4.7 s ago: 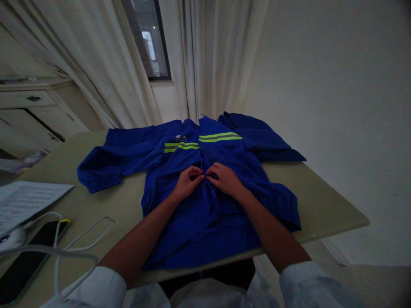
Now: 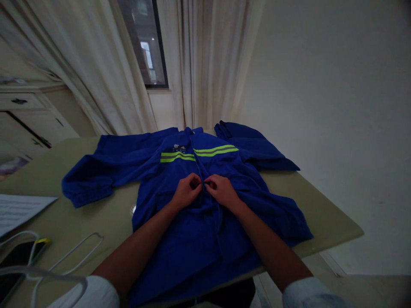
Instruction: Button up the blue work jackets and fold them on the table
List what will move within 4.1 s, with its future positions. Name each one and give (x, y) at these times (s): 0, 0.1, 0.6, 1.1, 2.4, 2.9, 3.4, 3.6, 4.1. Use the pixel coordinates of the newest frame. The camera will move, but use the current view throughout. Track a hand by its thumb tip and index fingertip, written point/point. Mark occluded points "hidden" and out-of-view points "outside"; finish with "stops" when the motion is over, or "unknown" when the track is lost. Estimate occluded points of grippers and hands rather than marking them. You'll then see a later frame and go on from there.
blue work jacket with yellow stripes: (204, 195) (204, 195) (204, 194) (203, 194) (204, 193) (199, 198) (198, 212) (197, 219) (200, 210)
left hand: (203, 185)/(201, 184) (204, 184)/(200, 183) (204, 182)/(198, 179) (200, 183)/(194, 178) (201, 183)/(196, 178) (130, 303)/(142, 284) outside/(140, 306) (175, 234)/(185, 225) (193, 186)/(192, 180)
right hand: (206, 186)/(204, 184) (206, 185)/(204, 185) (206, 184)/(203, 184) (204, 185)/(201, 186) (216, 173)/(215, 169) (294, 239)/(293, 217) (321, 269)/(323, 259) (246, 203)/(249, 203) (207, 187)/(201, 180)

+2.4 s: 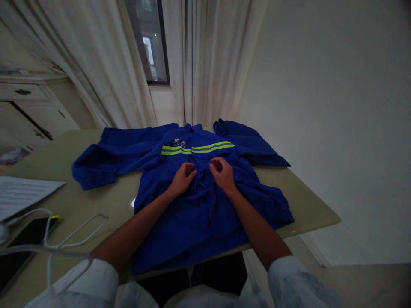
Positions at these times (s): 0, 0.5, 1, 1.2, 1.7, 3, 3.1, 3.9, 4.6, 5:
blue work jacket with yellow stripes: (200, 184) (196, 188) (194, 200) (193, 204) (196, 200) stops
left hand: (198, 174)/(193, 170) (132, 271)/(142, 257) (128, 286)/(141, 272) (173, 216)/(182, 209) (190, 178)/(190, 173) (192, 177)/(200, 176) (195, 179)/(200, 177) (195, 175)/(197, 175) (196, 173)/(198, 174) (197, 174)/(197, 172)
right hand: (212, 165)/(212, 162) (277, 224)/(279, 206) (297, 247)/(300, 240) (236, 189)/(239, 191) (204, 179)/(199, 173) (201, 180)/(203, 177) (202, 179)/(203, 177) (201, 174)/(200, 174) (200, 173)/(198, 173) (197, 176)/(196, 174)

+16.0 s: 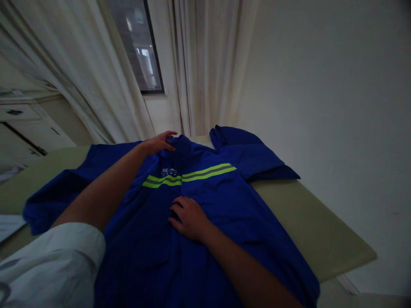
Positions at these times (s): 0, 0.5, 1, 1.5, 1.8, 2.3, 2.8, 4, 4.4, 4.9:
left hand: (177, 150)/(176, 139) (186, 146)/(183, 148) (182, 146)/(180, 141) (177, 178)/(183, 174) (195, 160)/(193, 154) (200, 168)/(202, 158) (74, 192)/(42, 188) (145, 190)/(142, 167) (129, 196)/(136, 176) (142, 196)/(147, 180)
right hand: (168, 222)/(170, 211) (169, 221)/(170, 211) (167, 222)/(169, 212) (167, 222)/(169, 212) (167, 221)/(170, 212) (169, 222)/(170, 213) (171, 217)/(169, 209) (229, 165)/(233, 160) (258, 159)/(266, 157) unknown

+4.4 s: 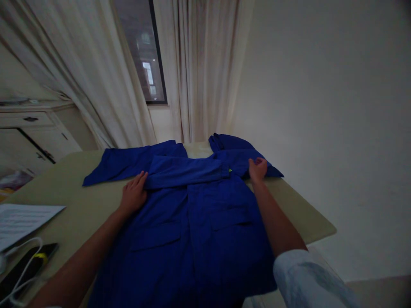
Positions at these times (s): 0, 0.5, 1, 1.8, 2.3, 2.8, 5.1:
blue work jacket with yellow stripes: (189, 214) (191, 212) (191, 214) (190, 212) (192, 212) (186, 205) (180, 196)
left hand: (143, 190)/(149, 174) (153, 191)/(158, 177) (147, 172)/(152, 175) (163, 149)/(164, 149) unknown

